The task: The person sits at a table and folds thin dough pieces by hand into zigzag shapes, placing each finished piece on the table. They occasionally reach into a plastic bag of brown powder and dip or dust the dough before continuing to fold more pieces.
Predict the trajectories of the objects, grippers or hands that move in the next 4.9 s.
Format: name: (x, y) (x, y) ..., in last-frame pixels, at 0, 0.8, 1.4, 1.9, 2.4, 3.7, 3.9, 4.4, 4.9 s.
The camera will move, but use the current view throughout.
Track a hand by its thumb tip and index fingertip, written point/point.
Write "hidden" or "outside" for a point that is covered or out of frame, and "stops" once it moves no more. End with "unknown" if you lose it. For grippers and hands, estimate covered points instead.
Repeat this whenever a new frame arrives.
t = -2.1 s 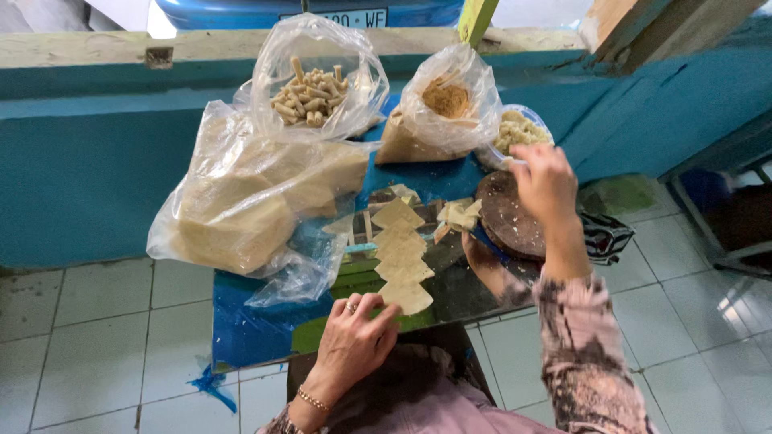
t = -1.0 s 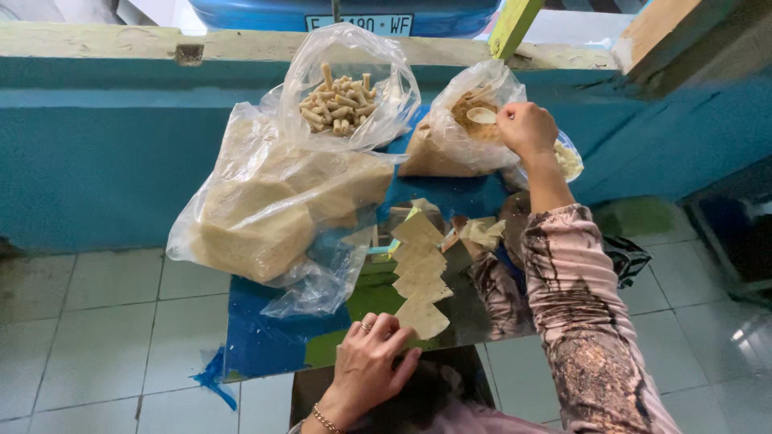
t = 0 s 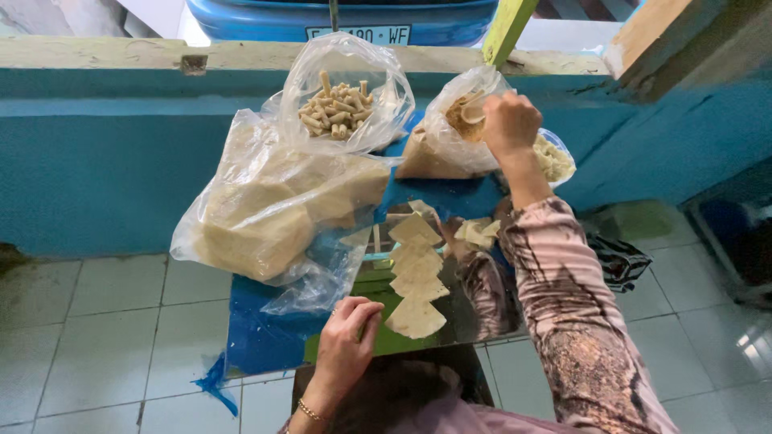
small white plastic spoon: (474, 113) (480, 126) (483, 126) (485, 134) (425, 306) (482, 164) (473, 128) (479, 139) (479, 139)
left hand: (378, 315)/(378, 308) (381, 311)/(380, 308) (383, 312)/(382, 308) (380, 310)/(381, 305) (398, 314)/(405, 297) (407, 329)/(405, 299) (401, 322)/(395, 303) (391, 312)/(385, 310) (390, 310)/(378, 309)
right hand: (485, 107)/(486, 109) (500, 120)/(499, 122) (502, 122)/(502, 124) (500, 136)/(501, 135) (445, 296)/(444, 289) (503, 171)/(501, 168) (483, 121)/(488, 109) (432, 312)/(440, 306) (435, 310)/(442, 306)

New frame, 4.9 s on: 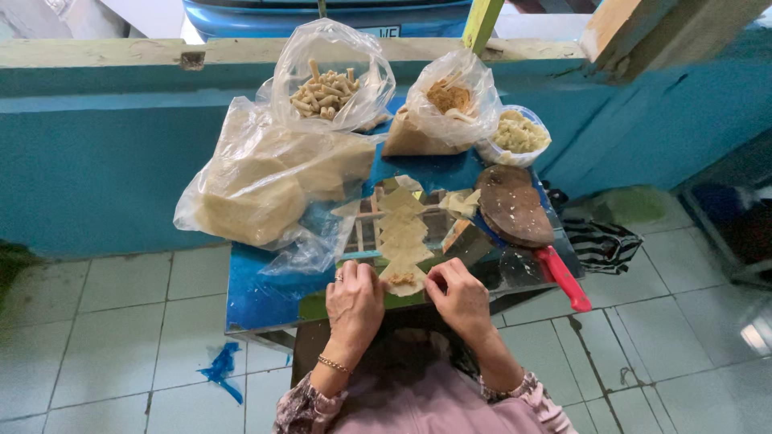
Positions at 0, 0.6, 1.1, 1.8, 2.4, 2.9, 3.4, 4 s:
left hand: (381, 281)/(370, 280) (389, 282)/(383, 275) (395, 289)/(392, 286) (396, 291)/(395, 290) (396, 293)/(395, 287) (398, 279)/(390, 276) (399, 289)/(398, 289) (399, 281)/(396, 273)
right hand: (423, 279)/(431, 276) (424, 282)/(430, 269) (416, 283)/(421, 275) (409, 290)/(408, 283) (405, 286)/(406, 280) (404, 290)/(406, 281) (407, 293)/(410, 282) (410, 298)/(411, 270)

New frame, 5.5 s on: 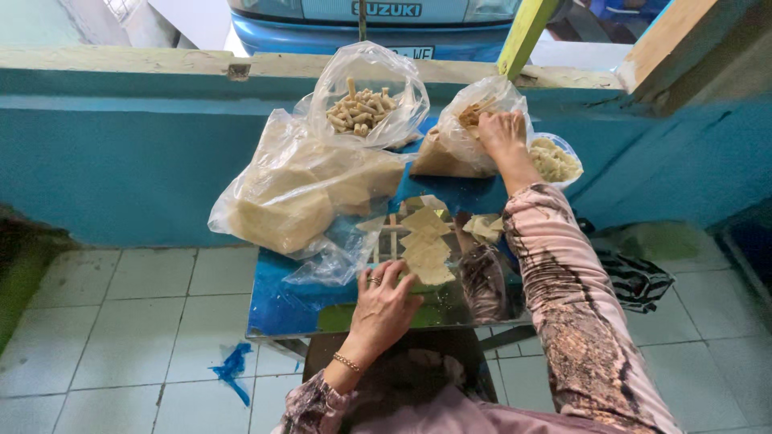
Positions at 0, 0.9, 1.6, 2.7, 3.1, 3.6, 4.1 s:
small white plastic spoon: hidden (488, 141) (437, 264) (478, 132) stops
left hand: (419, 301)/(414, 281) (414, 294)/(412, 286) (410, 280)/(424, 264) (415, 293)/(425, 269) (403, 271)/(398, 268) (410, 271)/(403, 267) (415, 276)/(417, 272)
right hand: (486, 122)/(485, 121) (514, 148)/(508, 154) (458, 261)/(456, 257) (475, 189)/(472, 176) (442, 274)/(449, 272) (437, 276)/(445, 263) (427, 281)/(425, 269)

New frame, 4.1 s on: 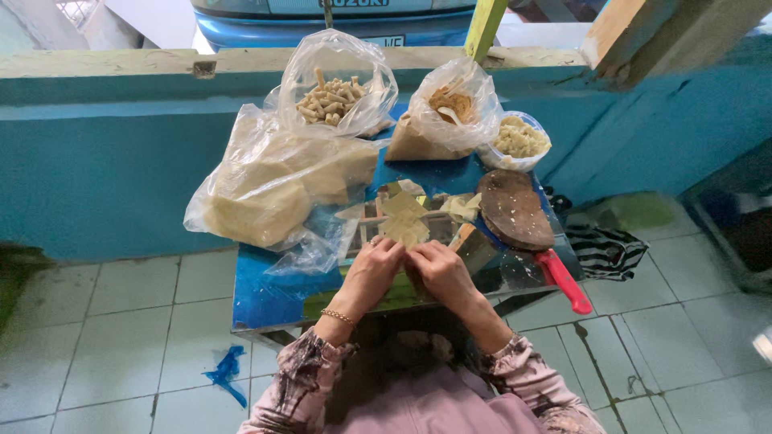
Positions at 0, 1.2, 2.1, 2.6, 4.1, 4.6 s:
thin fan-shaped dough wrapper: (405, 251) (412, 272) (413, 271) (410, 267) hidden hidden
left hand: (400, 260)/(400, 256) (405, 285)/(403, 284) (404, 280)/(403, 281) (409, 280)/(411, 273) (388, 242)/(384, 238) (401, 231)/(396, 231)
right hand: (411, 264)/(409, 253) (417, 285)/(416, 280) (418, 283)/(420, 276) (425, 284)/(415, 265) (400, 165)/(400, 158) (422, 237)/(426, 232)

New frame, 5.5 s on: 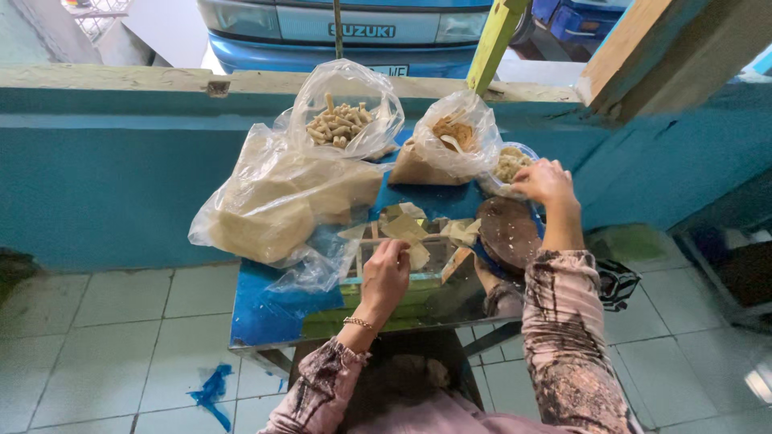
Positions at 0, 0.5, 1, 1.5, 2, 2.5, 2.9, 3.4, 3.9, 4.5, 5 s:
small white plastic spoon: (451, 142) (451, 142) (451, 142) (451, 142) (450, 140) (448, 136) (455, 137) (463, 138) (461, 143) (408, 289) (409, 289)
thin fan-shaped dough wrapper: (415, 254) (424, 239) (407, 295) stops
left hand: (405, 253)/(406, 246) (419, 234)/(418, 229) (395, 303)/(394, 298) (383, 306)/(381, 305) (382, 306)/(381, 299) (355, 314)/(355, 304) (340, 313)/(337, 298) (351, 307)/(346, 300) (363, 309)/(361, 303) (384, 302)/(387, 289) (398, 309)/(403, 297)
right hand: (514, 191)/(515, 180) (501, 189)/(504, 183) (468, 260)/(446, 250) (420, 300)/(396, 282) (456, 145)/(459, 142) (460, 133)/(461, 132) (461, 141)/(465, 141) (481, 134)/(482, 138) (481, 142)/(482, 145) (437, 283)/(434, 279) (434, 288)/(432, 283)

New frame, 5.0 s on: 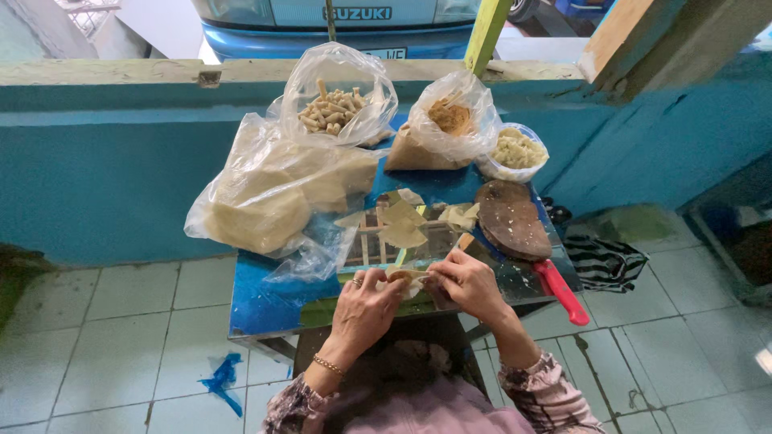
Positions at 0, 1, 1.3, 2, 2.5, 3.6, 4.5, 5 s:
small white plastic spoon: (408, 276) (450, 118) stops
left hand: (398, 296)/(402, 284) (381, 292)/(370, 288) (381, 288)/(374, 288) (391, 292)/(388, 284) (392, 301)/(393, 291) (392, 284)/(390, 282) (393, 282)/(390, 280) (380, 272)/(380, 268)
right hand: (434, 275)/(432, 269) (433, 232)/(435, 228) (417, 286)/(423, 281) (413, 283)/(418, 279) (410, 298)/(412, 284) (400, 294)/(400, 287) (407, 295)/(400, 275) (398, 248)/(391, 230)

